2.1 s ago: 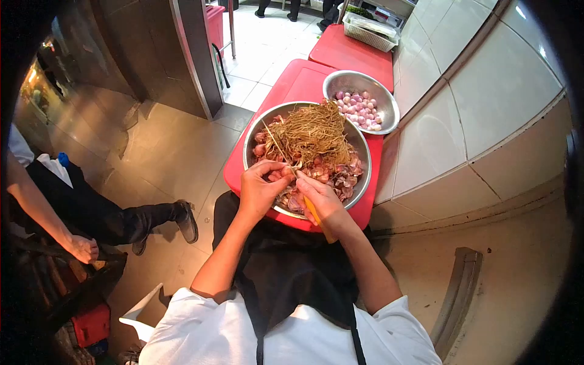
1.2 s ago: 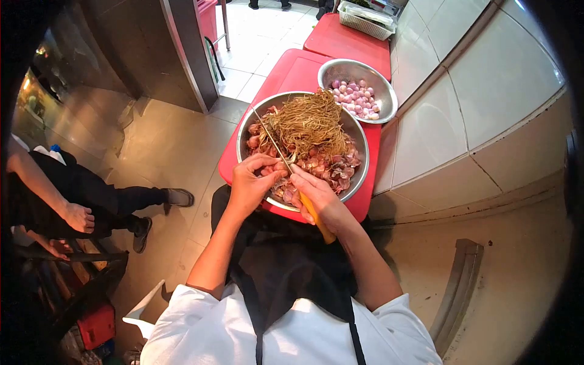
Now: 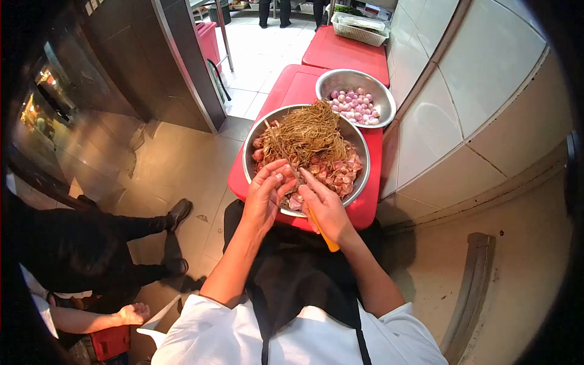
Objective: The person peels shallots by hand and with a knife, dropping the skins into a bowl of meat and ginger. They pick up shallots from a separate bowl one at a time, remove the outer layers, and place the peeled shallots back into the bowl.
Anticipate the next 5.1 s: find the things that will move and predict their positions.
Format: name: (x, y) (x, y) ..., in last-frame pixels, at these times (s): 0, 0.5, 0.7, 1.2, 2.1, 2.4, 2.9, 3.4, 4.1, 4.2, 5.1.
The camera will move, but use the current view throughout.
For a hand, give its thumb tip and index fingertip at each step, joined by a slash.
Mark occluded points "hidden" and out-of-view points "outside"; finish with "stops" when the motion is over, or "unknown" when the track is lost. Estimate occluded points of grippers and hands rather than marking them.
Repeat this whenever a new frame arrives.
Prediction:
yellow-handled knife: (302, 187) (294, 184) (294, 185) (296, 186) (293, 182) (295, 177) (297, 179) (308, 179) (289, 180) (287, 182) (305, 176)
right hand: (302, 188)/(300, 174) (296, 191)/(297, 171) (296, 193)/(296, 172) (295, 184)/(292, 173) (295, 186)/(288, 175) (300, 176)/(286, 169) (308, 171)/(291, 182) (313, 175)/(305, 169) (297, 196)/(298, 167) (296, 198)/(297, 166) (310, 184)/(303, 170)

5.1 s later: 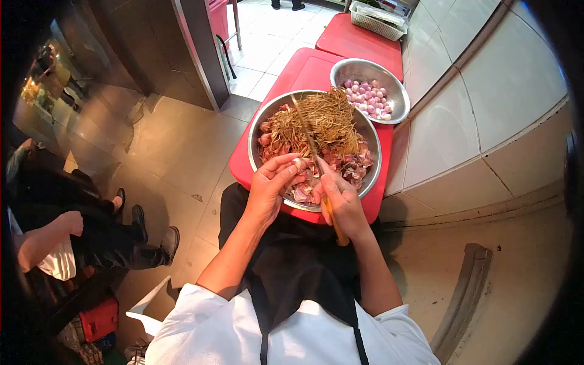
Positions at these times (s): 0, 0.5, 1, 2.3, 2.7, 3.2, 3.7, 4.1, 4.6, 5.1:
yellow-handled knife: (318, 170) (299, 175) (315, 167) (312, 172) (306, 175) (312, 176) (315, 177) (314, 171) (295, 174) (292, 168)
left hand: (293, 166)/(297, 154) (295, 171)/(293, 156) (297, 168)/(298, 155) (297, 173)/(295, 153) (295, 166)/(297, 150) (303, 174)/(300, 157) (305, 174)/(302, 151) (298, 159)/(299, 142) (285, 166)/(288, 149) (289, 174)/(284, 154)
right hand: (324, 179)/(316, 163) (305, 191)/(308, 160) (318, 173)/(312, 156) (316, 185)/(312, 162) (312, 187)/(311, 162) (320, 176)/(308, 161) (322, 177)/(309, 162) (321, 177)/(311, 160) (305, 198)/(304, 161) (303, 196)/(303, 161)

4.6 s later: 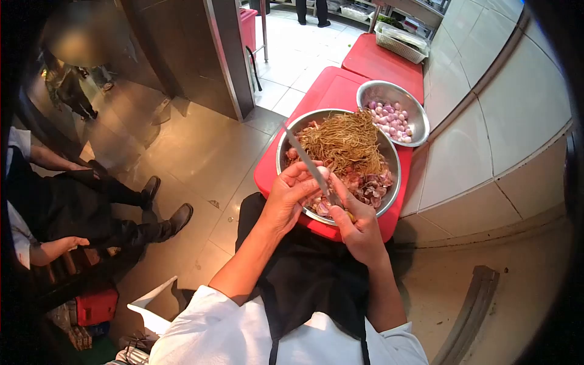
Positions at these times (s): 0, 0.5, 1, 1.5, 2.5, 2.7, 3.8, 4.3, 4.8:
yellow-handled knife: (325, 187) (322, 182) (330, 184) (328, 186) (328, 188) (332, 186) (350, 186) (332, 186) (328, 187)
left hand: (316, 178)/(319, 163) (318, 186)/(315, 168) (325, 185)/(320, 166) (321, 185)/(316, 168) (321, 181)/(325, 168) (323, 183)/(327, 172) (319, 182)/(328, 166) (323, 181)/(327, 167) (323, 186)/(326, 171)
right hand: (332, 210)/(334, 175) (330, 208)/(333, 176) (339, 207)/(342, 176) (333, 204)/(332, 179) (339, 207)/(342, 178) (340, 207)/(343, 179) (354, 193)/(349, 178) (339, 207)/(339, 182) (333, 207)/(337, 178)

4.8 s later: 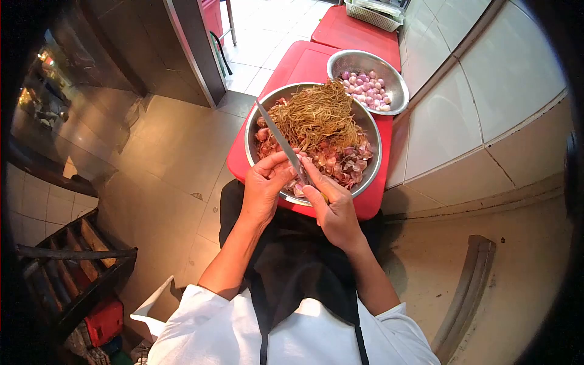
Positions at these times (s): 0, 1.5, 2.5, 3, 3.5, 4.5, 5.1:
yellow-handled knife: (298, 168) (318, 170) (303, 175) (313, 176) (302, 170) (328, 174) (299, 176)
left hand: (294, 167)/(295, 150) (299, 175)/(294, 154) (299, 178)/(295, 156) (300, 179)/(295, 159) (298, 177)/(293, 157) (294, 168)/(290, 148) (297, 172)/(293, 152)
right hand: (306, 189)/(307, 157) (321, 187)/(317, 169) (314, 196)/(313, 163) (318, 189)/(310, 168) (312, 191)/(310, 165) (332, 181)/(324, 163) (310, 200)/(313, 163)

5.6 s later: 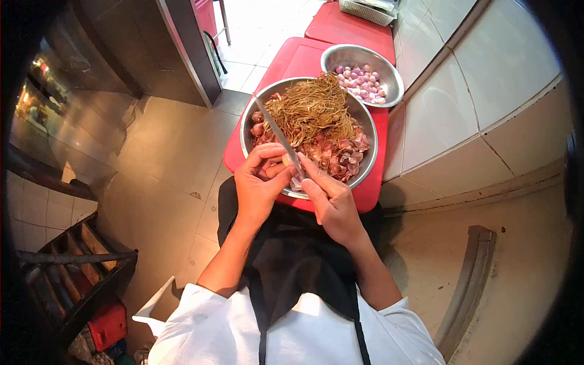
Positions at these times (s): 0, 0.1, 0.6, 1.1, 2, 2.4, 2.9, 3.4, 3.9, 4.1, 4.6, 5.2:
yellow-handled knife: (297, 166) (308, 169) (305, 159) (299, 163) (294, 165) (313, 164) (299, 160) (326, 163) (300, 157) (298, 159) (339, 172) (349, 181)
shallot: (289, 160) (289, 159) (289, 154) (294, 159) (292, 160) (293, 159) (291, 160) (291, 154) (304, 149) (303, 153) (312, 152) hidden
left hand: (291, 170)/(285, 150) (290, 168)/(284, 148) (287, 160)/(288, 143) (292, 167)/(292, 150) (288, 163)/(288, 148) (286, 161)/(291, 145) (290, 162)/(291, 148) (283, 155)/(290, 142) (292, 150)/(299, 140) (294, 152)/(301, 145) (307, 150)/(309, 141) (384, 41)/(371, 25)
right hand: (305, 184)/(304, 154) (312, 178)/(303, 162) (316, 181)/(314, 155) (308, 186)/(306, 154) (304, 188)/(302, 159) (318, 177)/(314, 155) (308, 184)/(305, 159) (331, 168)/(322, 154) (316, 186)/(321, 150) (316, 190)/(319, 153) (340, 168)/(332, 155) (351, 193)/(354, 169)

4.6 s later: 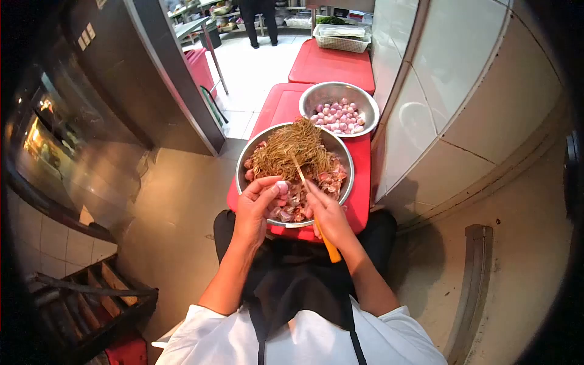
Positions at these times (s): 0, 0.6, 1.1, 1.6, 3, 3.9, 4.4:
yellow-handled knife: (311, 201) (320, 207) (317, 193) (320, 195) (267, 177) (262, 179) (272, 174)
left hand: (275, 186)/(279, 179) (330, 82)/(319, 70) (245, 189)/(243, 185) (268, 185)/(259, 169) (259, 175)/(255, 170) (257, 182)/(250, 174) (255, 176)/(254, 167)
right hand: (309, 197)/(306, 187) (320, 216)/(324, 196) (324, 196)/(317, 212) (328, 202)/(324, 222) (269, 173)/(263, 174) (264, 172)/(259, 187) (282, 163)/(266, 180)

